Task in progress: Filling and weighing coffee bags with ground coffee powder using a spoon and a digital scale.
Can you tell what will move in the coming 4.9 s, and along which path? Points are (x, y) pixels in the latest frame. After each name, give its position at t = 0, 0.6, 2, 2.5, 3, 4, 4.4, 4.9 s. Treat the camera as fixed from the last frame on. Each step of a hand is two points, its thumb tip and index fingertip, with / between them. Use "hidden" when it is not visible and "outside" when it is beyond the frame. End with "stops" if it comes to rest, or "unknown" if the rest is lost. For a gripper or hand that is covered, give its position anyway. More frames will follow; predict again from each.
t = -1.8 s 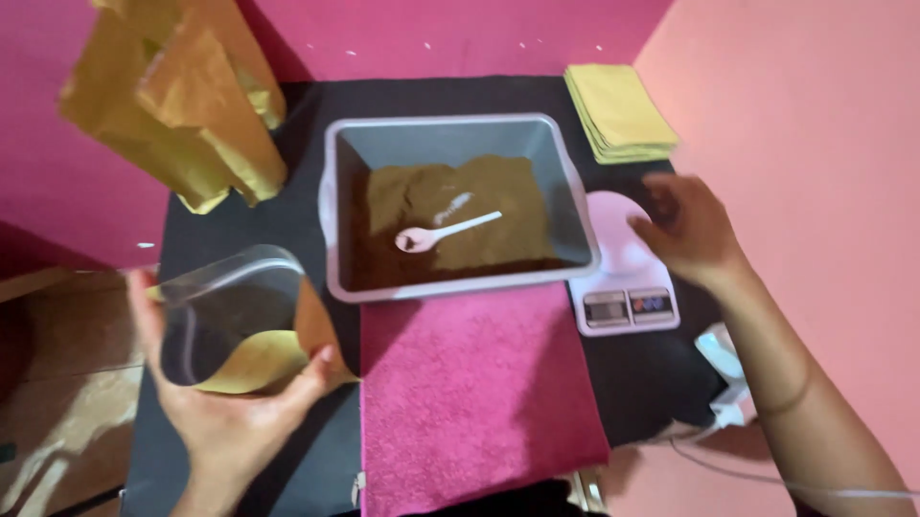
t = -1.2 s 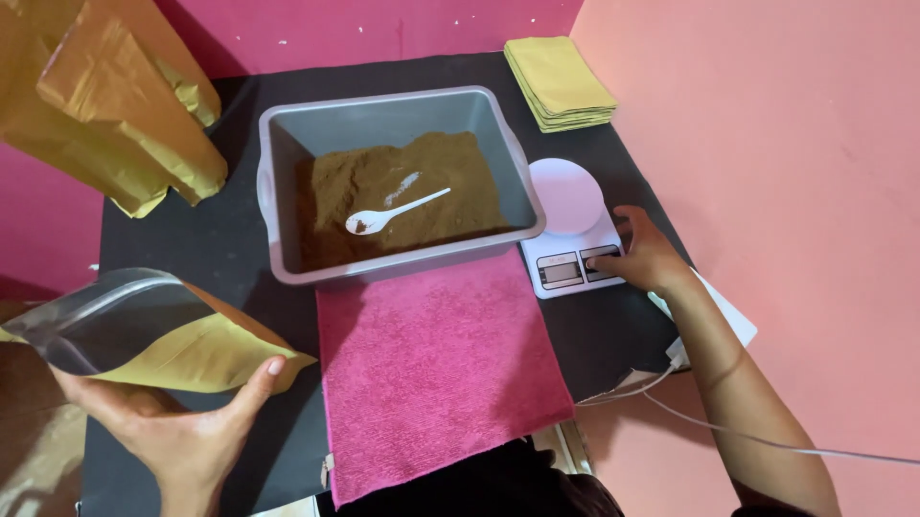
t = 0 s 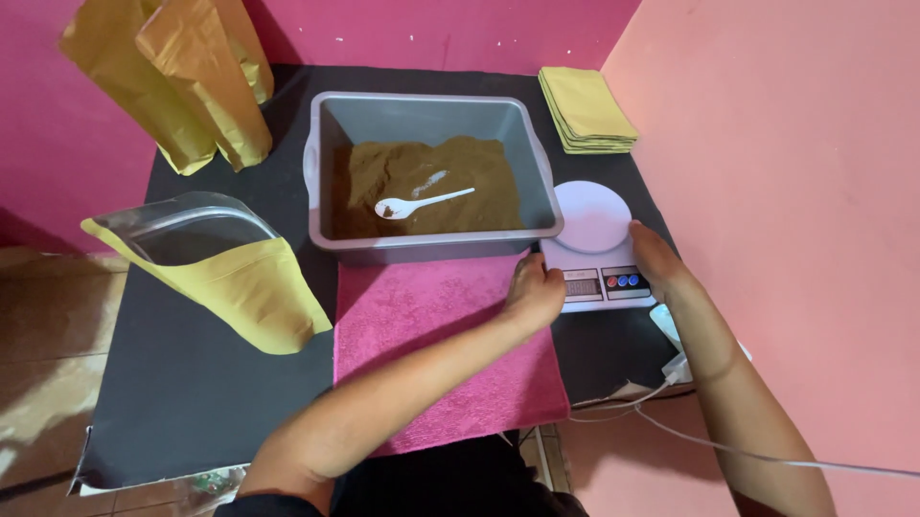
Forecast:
open yellow foil-lined pouch: (223, 276) (223, 276) (223, 276) (224, 287) (437, 236) stops
white digital scale: (594, 247) (596, 309) (434, 349) stops
left hand: (560, 273)/(553, 261) (535, 339)/(524, 302) (166, 371)/(143, 313) (217, 346)/(220, 342) (350, 325)/(349, 334) (192, 335)/(191, 321) (164, 320)/(158, 308) (169, 285)/(159, 268)
right hand: (624, 218)/(623, 238) (652, 263)/(641, 279) (604, 489)/(583, 480) (310, 331)/(326, 326) (469, 297)/(470, 302) (542, 313)/(544, 294) (612, 224)/(615, 228) (457, 189)/(448, 188)

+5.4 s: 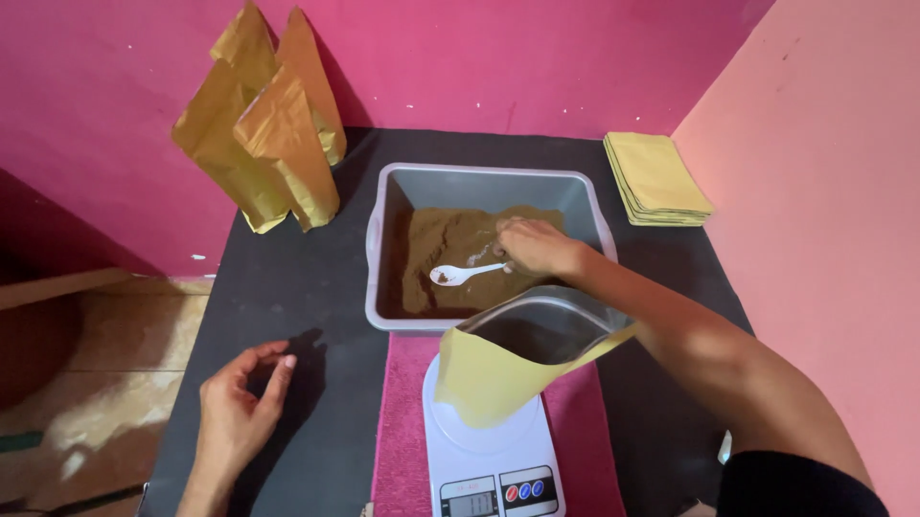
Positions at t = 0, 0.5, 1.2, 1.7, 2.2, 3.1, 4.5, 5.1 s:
white plastic spoon: (471, 271) (468, 269) (463, 268) (468, 245) (463, 240) (504, 207) (599, 251) (580, 293)
left hand: (286, 365)/(282, 350) (284, 369)/(281, 352) (277, 372)/(273, 355) (278, 371)/(274, 355) (277, 372)/(273, 355) (267, 371)/(268, 354) (406, 385)/(410, 359) (391, 393)/(396, 358)
right hand: (513, 266)/(512, 264) (500, 263)/(500, 259) (474, 265)/(472, 260) (485, 253)/(477, 239) (463, 239)/(457, 235) (519, 206)/(507, 194) (646, 261)/(613, 248) (625, 320)/(608, 309)

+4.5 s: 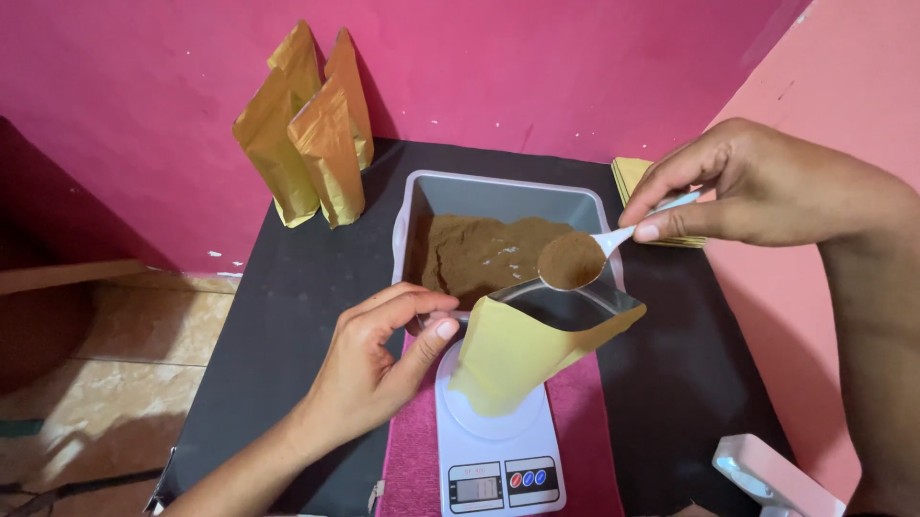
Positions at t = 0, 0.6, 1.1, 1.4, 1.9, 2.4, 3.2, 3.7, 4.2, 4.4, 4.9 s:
white plastic spoon: (615, 238) (599, 275) (663, 215) (564, 239) (541, 258) (474, 242) (577, 176) (582, 173) (627, 185) (631, 224) (623, 250)
left hand: (452, 330)/(454, 311) (441, 332)/(444, 306) (413, 323)/(421, 297) (393, 320)/(402, 300) (396, 319)/(409, 303) (352, 307)/(365, 294) (334, 346)/(342, 339) (331, 350)/(341, 344) stops
right hand: (658, 240)/(629, 230) (639, 284)/(624, 276) (691, 225)/(679, 202) (596, 241)/(587, 231) (562, 259)/(561, 258) (485, 244)/(483, 239) (606, 181)/(598, 152) (611, 178)/(597, 153) (681, 184)/(659, 173) (677, 225)/(652, 213) (664, 258)/(648, 247)

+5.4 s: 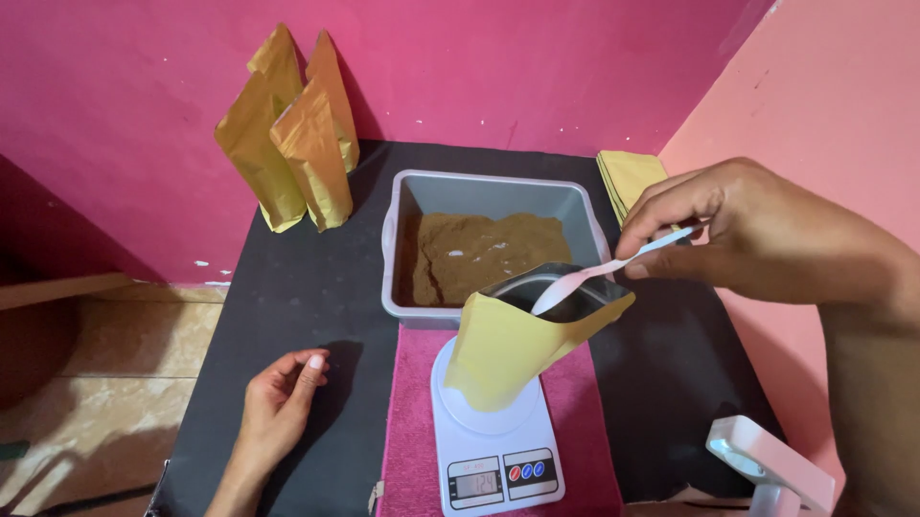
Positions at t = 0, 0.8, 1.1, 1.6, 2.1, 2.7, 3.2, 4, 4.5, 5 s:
open yellow foil-lined pouch: (520, 335) (520, 335) (520, 335) (520, 335) (520, 335) (520, 335) (520, 335) (520, 335) (527, 348) (486, 347)
white digital scale: (496, 428) (496, 428) (496, 428) (496, 428) (496, 428) (496, 428) (484, 438) stops
white plastic spoon: (604, 269) (516, 255) (517, 270) hidden hidden hidden hidden hidden hidden hidden
left hand: (317, 364)/(326, 357) (336, 367)/(345, 355) (349, 360)/(359, 351) (401, 359)/(399, 369) (418, 382)/(421, 379) (434, 471)/(425, 429) (419, 459)/(429, 418) (421, 463)/(429, 423) (442, 414)/(449, 386) (391, 421)/(402, 416)
right hand: (636, 277)/(623, 274) (540, 267)/(534, 260) (534, 267)/(535, 268) (549, 253)/(544, 240) (586, 290)/(589, 270) (571, 420)/(562, 418) (558, 420)/(539, 429) (556, 413)/(537, 423) (556, 406)/(557, 393) (514, 410)/(511, 406)

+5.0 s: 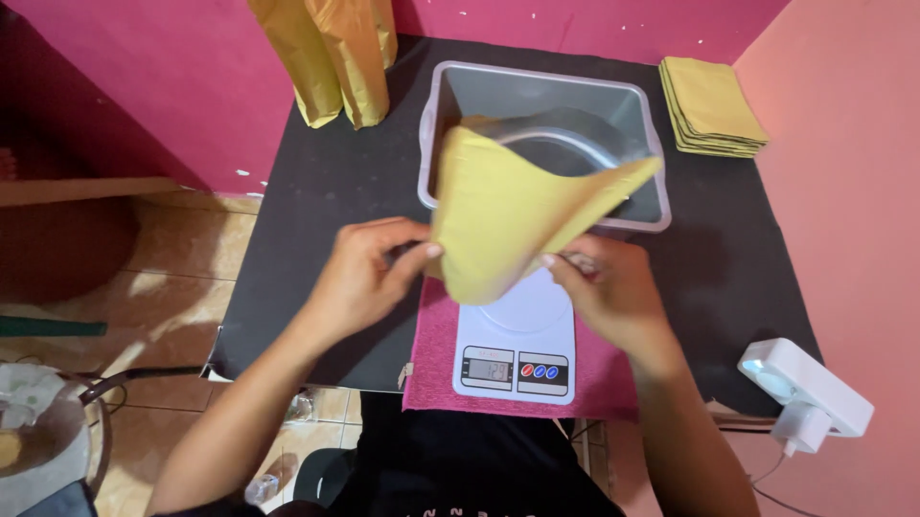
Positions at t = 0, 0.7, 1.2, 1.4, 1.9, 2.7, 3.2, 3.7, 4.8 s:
open yellow foil-lined pouch: (525, 201) (366, 219) stops
white digital scale: (517, 327) (517, 327) (517, 327) (517, 327) (517, 327) (536, 319) (686, 322) (714, 245) (711, 243)
left hand: (429, 252)/(441, 249) (337, 273)/(337, 262) (253, 275)/(256, 281) (235, 282)/(235, 288) (236, 284)/(231, 288) (492, 424)/(476, 309) (535, 436)/(527, 321) (516, 441)/(507, 329) (304, 315)/(284, 292)
right hand: (549, 264)/(546, 263) (477, 270)/(471, 264) (580, 361)/(576, 342) (541, 386)/(535, 362) (552, 382)/(543, 358) (600, 311)/(585, 291) (754, 325)/(746, 300) (768, 244)/(753, 226) (707, 277)/(726, 260)

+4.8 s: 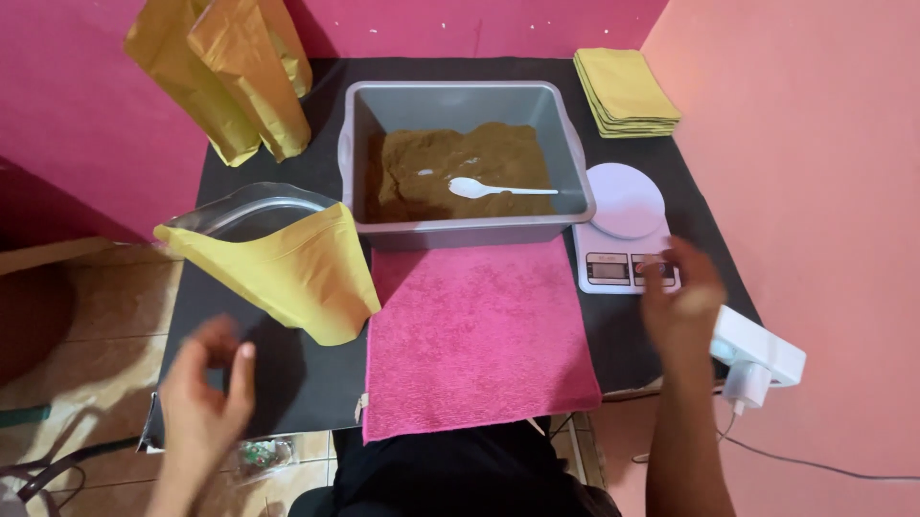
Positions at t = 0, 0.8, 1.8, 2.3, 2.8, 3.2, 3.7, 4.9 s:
open yellow foil-lined pouch: (285, 261) (407, 245) (580, 154) (496, 271) (595, 148) (502, 278) (549, 178) (617, 184)
left hand: (253, 353)/(229, 332) (363, 304)/(369, 307) (444, 259)/(439, 279) (441, 326)/(428, 329) (448, 260)/(453, 271) (445, 331)/(441, 322) (441, 270)/(443, 288) (454, 279)/(444, 305)
right hand: (649, 260)/(664, 241) (461, 294)/(452, 287) (564, 256)/(568, 248) (512, 325)/(510, 290) (583, 259)/(592, 243) (511, 340)/(513, 305) (568, 264)/(569, 255) (581, 269)/(571, 259)

